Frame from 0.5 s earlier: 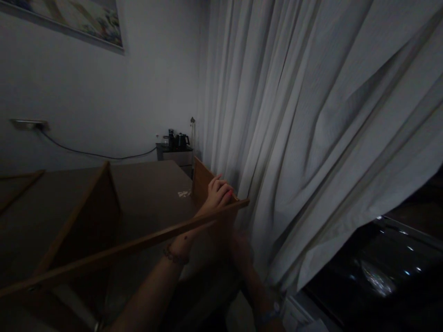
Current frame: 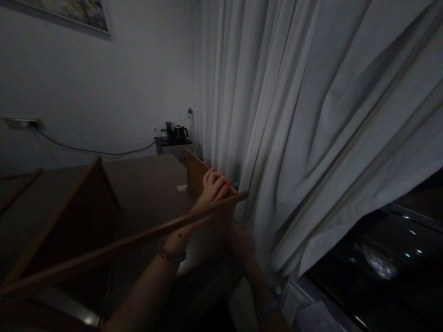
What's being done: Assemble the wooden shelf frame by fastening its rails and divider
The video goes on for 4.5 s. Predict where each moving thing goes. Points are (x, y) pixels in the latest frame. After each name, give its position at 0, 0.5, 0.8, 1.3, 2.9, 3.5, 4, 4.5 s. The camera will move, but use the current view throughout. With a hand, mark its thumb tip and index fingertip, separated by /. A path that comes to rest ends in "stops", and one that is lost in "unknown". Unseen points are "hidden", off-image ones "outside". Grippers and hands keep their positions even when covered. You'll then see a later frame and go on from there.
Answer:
wooden shelf frame with long rails: (114, 249) (98, 257) (97, 258) (106, 253) (96, 259) (94, 259) (97, 259) (112, 252)
left hand: (227, 184)/(230, 186) (225, 186)/(230, 186) (225, 187)/(232, 184) (221, 190)/(232, 183) (219, 193)/(230, 183) (218, 193)/(229, 183) (219, 192)/(230, 183) (228, 188)/(228, 183)

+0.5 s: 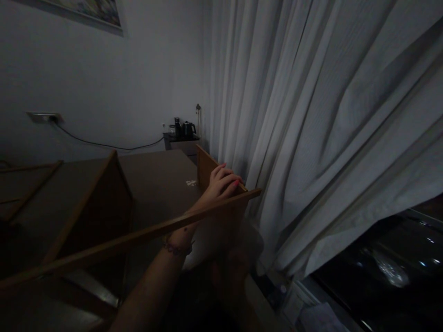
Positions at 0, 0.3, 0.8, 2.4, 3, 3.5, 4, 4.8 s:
wooden shelf frame with long rails: (118, 244) (117, 245) (125, 241) (115, 247) (114, 246) (117, 246) (130, 241) (142, 239)
orange-handled screwdriver: hidden hidden hidden hidden hidden hidden (292, 234) (285, 213)
left hand: (237, 182)/(241, 183) (236, 183)/(243, 181) (232, 187)/(243, 180) (229, 189)/(241, 180) (229, 190)/(240, 180) (230, 188)/(241, 179) (239, 185)/(239, 180) (241, 185)/(240, 182)

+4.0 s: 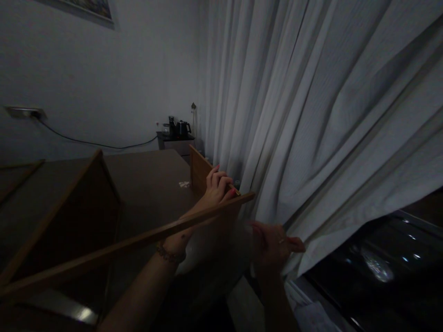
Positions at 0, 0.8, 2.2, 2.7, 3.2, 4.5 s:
wooden shelf frame with long rails: (111, 251) (125, 249) (120, 251) (118, 250) (115, 251) (114, 251)
orange-handled screwdriver: (285, 241) (278, 218) (272, 210) (266, 205) (265, 205) (275, 231)
left hand: (232, 188)/(232, 183) (234, 189)/(233, 184) (235, 189)/(234, 185) (238, 199)/(237, 185) (240, 213)/(239, 190) (241, 196)/(239, 191)
right hand: (256, 228)/(251, 227) (246, 205)/(247, 208) (244, 201)/(255, 200) (243, 197)/(245, 194) (242, 198)/(242, 203) (272, 227)/(263, 226)

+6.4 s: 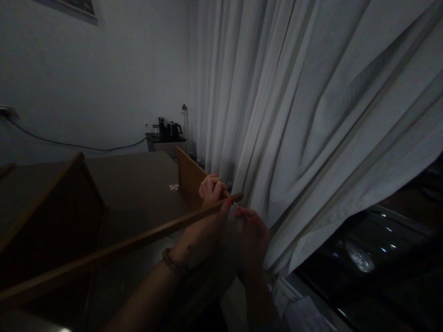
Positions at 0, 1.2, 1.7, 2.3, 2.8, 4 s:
orange-handled screwdriver: (248, 217) (250, 219) (249, 218) (249, 218) (247, 217) (260, 238)
right hand: (251, 217)/(236, 216) (245, 211)/(240, 216) (253, 218)/(238, 213) (242, 219)/(239, 222) (255, 212)/(239, 218) (254, 234)/(241, 238)

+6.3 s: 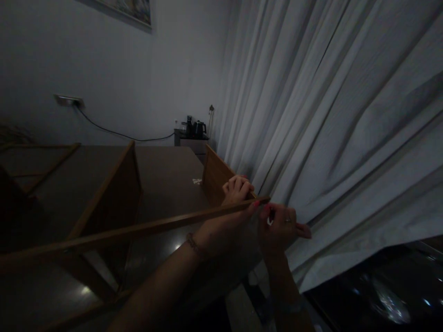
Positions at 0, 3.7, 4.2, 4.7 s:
wooden shelf frame with long rails: (125, 233) (114, 240) (125, 234) (127, 232)

